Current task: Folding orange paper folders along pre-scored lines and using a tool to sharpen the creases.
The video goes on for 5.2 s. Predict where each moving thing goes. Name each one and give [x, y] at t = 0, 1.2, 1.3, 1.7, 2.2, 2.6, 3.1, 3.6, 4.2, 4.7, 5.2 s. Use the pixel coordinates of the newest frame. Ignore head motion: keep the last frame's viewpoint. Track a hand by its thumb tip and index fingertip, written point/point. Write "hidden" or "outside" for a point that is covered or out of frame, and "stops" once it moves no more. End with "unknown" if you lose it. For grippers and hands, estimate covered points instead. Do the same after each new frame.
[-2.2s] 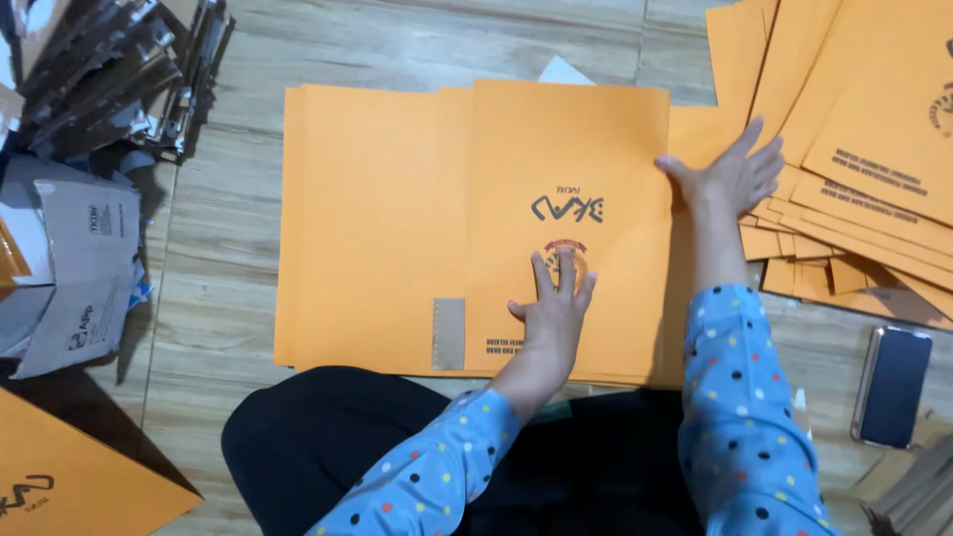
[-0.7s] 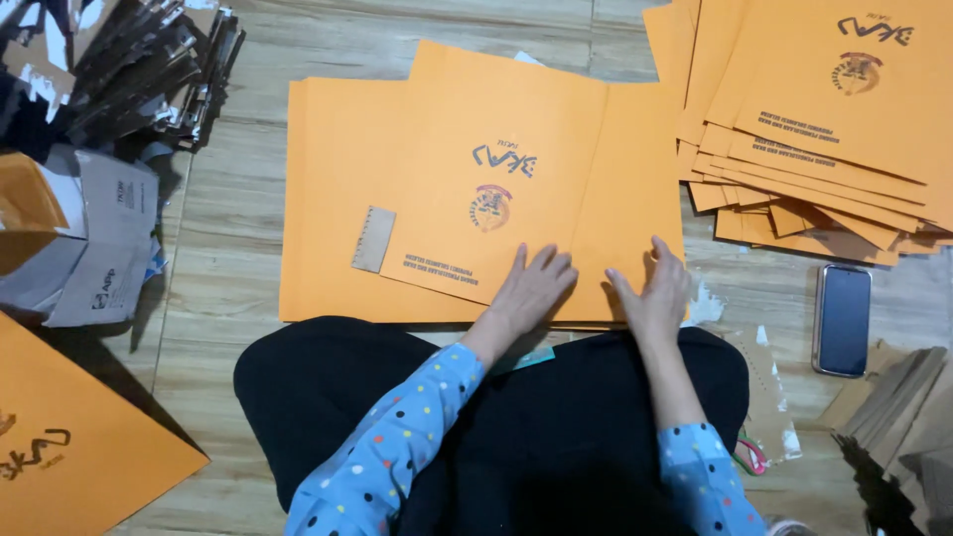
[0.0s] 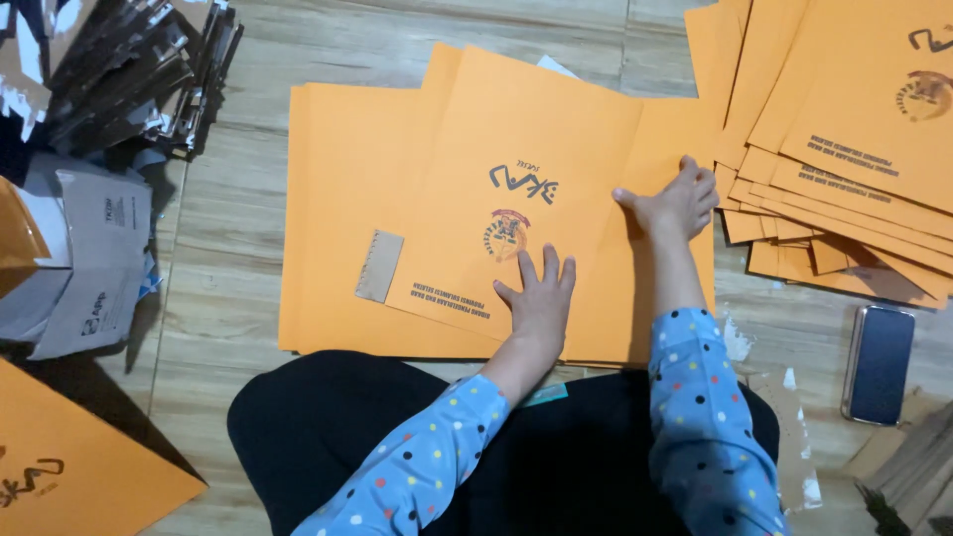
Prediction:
orange printed paper folder: [514, 201] [512, 227] [515, 234] [486, 220] [484, 202] [482, 178] [483, 184] [481, 214] [485, 230] [584, 182] [952, 122]
small cardboard strip: [380, 266] [380, 266] [380, 266] [380, 266] [380, 266] [380, 266] [380, 266] [380, 266] [380, 266] [356, 273] [353, 261]
teal creasing tool: [542, 396] [555, 391] [547, 388] [518, 378] [556, 276] [648, 125] [589, 191] [500, 391] [514, 405] stops
left hand: [547, 339]/[566, 267] [590, 321]/[569, 265] [589, 329]/[577, 272] [523, 320]/[534, 271] [475, 314]/[523, 265] [472, 321]/[521, 268] [473, 317]/[515, 255] [483, 333]/[501, 254] [490, 336]/[467, 272] [427, 298]/[402, 251] [522, 373]/[512, 314]
right hand: [615, 197]/[682, 162] [549, 396]/[564, 377] [545, 406]/[549, 396] [522, 399]/[525, 375] [567, 296]/[565, 282] [651, 149]/[661, 135] [596, 212]/[603, 203] [510, 402]/[515, 391] [497, 323]/[520, 323] [652, 282]/[661, 267] outside

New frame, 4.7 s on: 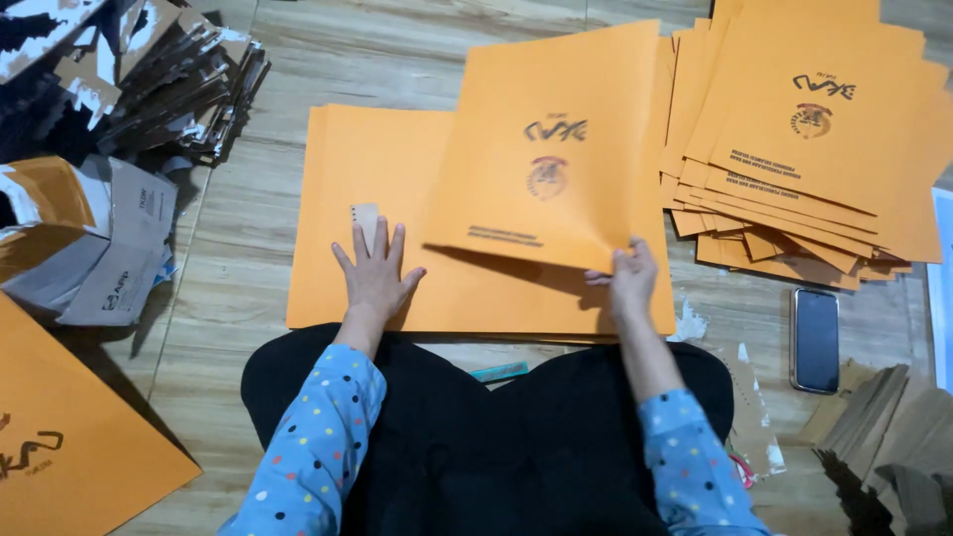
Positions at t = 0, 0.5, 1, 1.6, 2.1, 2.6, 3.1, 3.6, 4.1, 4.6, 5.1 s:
orange printed paper folder: [551, 152] [797, 100] stops
orange printed paper folder: [432, 261] [432, 261] [432, 261] [489, 217] [492, 219] [479, 216] [478, 217] [476, 219] [472, 218] [497, 220] [601, 143]
small cardboard strip: [366, 226] [360, 231] [360, 231] [360, 231] [360, 231] [360, 231] [360, 231] [360, 231] [360, 231] [332, 229] [316, 234]
left hand: [422, 268]/[401, 229] [506, 337]/[496, 284] [501, 331]/[511, 309] [505, 329]/[510, 309] [521, 329]/[512, 308] [572, 257]/[569, 249] [569, 257]/[569, 255] [541, 260]/[540, 263] [537, 272]/[533, 258] [349, 259]/[347, 225] [403, 165]/[366, 134]
right hand: [613, 252]/[620, 241] [862, 216]/[871, 212] [671, 276]/[676, 281] [657, 275]/[671, 278] [659, 261]/[676, 259] [546, 291]/[584, 251] [551, 294]/[586, 243] [617, 252]/[647, 231] [577, 222]/[611, 217] [654, 237]/[659, 226] [809, 229]/[818, 217]

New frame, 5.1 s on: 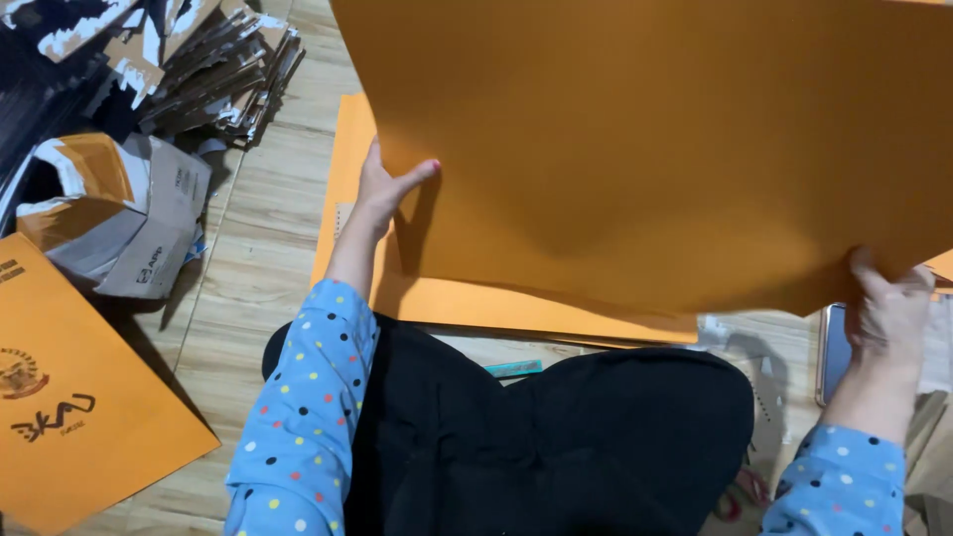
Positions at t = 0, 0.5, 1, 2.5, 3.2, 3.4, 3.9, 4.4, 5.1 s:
orange printed paper folder: [640, 149] [617, 157] [613, 146] [550, 198] stops
small cardboard strip: [344, 223] [344, 223] [344, 223] [344, 223] [352, 230] [375, 234] [453, 282] stops
left hand: [436, 163]/[401, 130] [407, 183]/[398, 167] [419, 206]/[412, 187] [479, 244]/[465, 231] [353, 270]/[352, 213] [374, 273]/[376, 212] [443, 319]/[461, 269] stops
right hand: [855, 247]/[866, 235] [788, 259]/[821, 247] [741, 268]/[763, 259] [562, 255]/[612, 201] [561, 257]/[607, 205] stops

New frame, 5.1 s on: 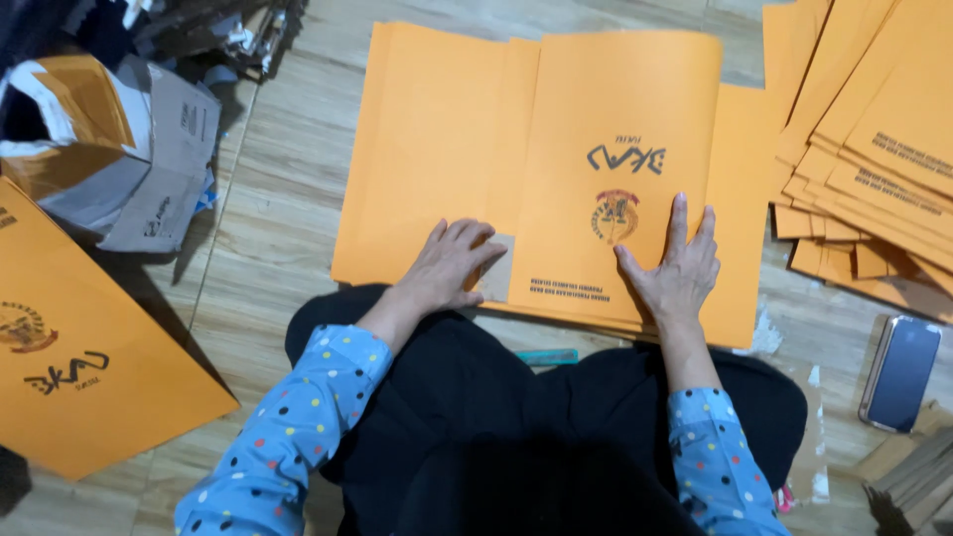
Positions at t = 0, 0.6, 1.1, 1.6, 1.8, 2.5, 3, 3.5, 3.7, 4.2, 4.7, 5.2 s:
left hand: [478, 301]/[501, 250] [479, 291]/[500, 250] [479, 288]/[499, 250] [479, 289]/[499, 249] [480, 289]/[501, 251] [480, 289]/[501, 256] [478, 290]/[500, 257] [479, 290]/[498, 257] [479, 289]/[498, 257] [477, 291]/[499, 262] [481, 276]/[503, 272] [482, 275]/[503, 273]

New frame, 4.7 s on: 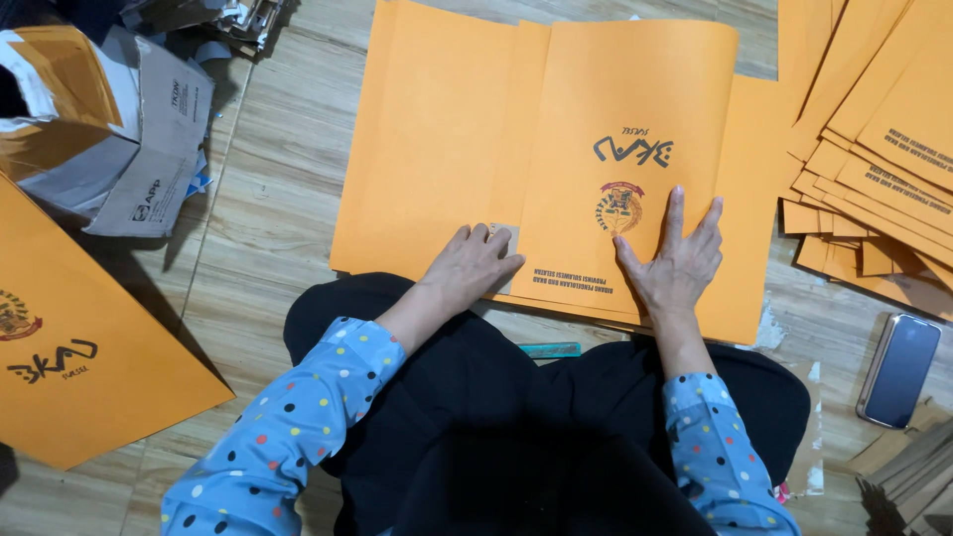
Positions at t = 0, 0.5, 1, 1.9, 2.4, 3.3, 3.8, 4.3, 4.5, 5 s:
orange printed paper folder: [625, 171] [623, 172] [622, 181] [624, 184] [625, 184] [631, 175] [630, 178] [616, 185] [617, 184] [590, 165]
teal creasing tool: [549, 350] [549, 350] [549, 350] [549, 350] [549, 350] [549, 350] [549, 350] [549, 350] [549, 350] [597, 282]
left hand: [484, 267]/[507, 263] [486, 265]/[507, 264] [496, 265]/[515, 264] [607, 261]/[631, 239] [609, 266]/[663, 232] [623, 260]/[660, 234] [613, 264]/[655, 235] [618, 272]/[665, 245] [673, 311]/[718, 304] [612, 295]/[622, 292]
right hand: [614, 236]/[679, 187] [612, 239]/[677, 189] [616, 240]/[678, 192] [637, 239]/[676, 195] [674, 293]/[738, 266] [723, 139]/[827, 110] [718, 137]/[808, 88] [662, 344]/[693, 320] [596, 366]/[599, 356] [544, 348]/[542, 340]

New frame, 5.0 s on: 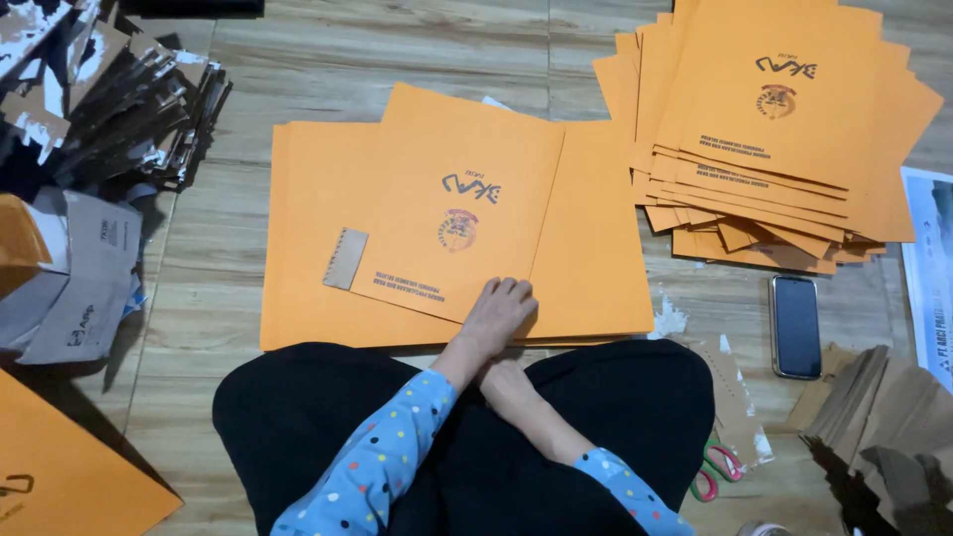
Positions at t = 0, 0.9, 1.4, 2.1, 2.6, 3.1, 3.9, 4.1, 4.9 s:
orange printed paper folder: [462, 208] [461, 202] [459, 203] [461, 214] [455, 226] [455, 226] [445, 202] [471, 181] [788, 66]
teal creasing tool: [505, 295] [546, 184] [553, 158] [478, 400] [500, 391] stops
left hand: [521, 314]/[528, 309] [492, 311]/[497, 252] [488, 299]/[496, 254] [481, 323]/[482, 280] [483, 335]/[457, 347] [458, 323]/[435, 348] [352, 273]/[324, 249] [357, 277]/[325, 250] [360, 283]/[334, 261]
right hand: [485, 382]/[482, 375] [555, 203]/[559, 193] [558, 175]/[566, 164] [481, 383]/[505, 391] [608, 324]/[605, 347] outside/[949, 380] [502, 297]/[513, 293] [558, 276]/[559, 261] [912, 197]/[917, 185]

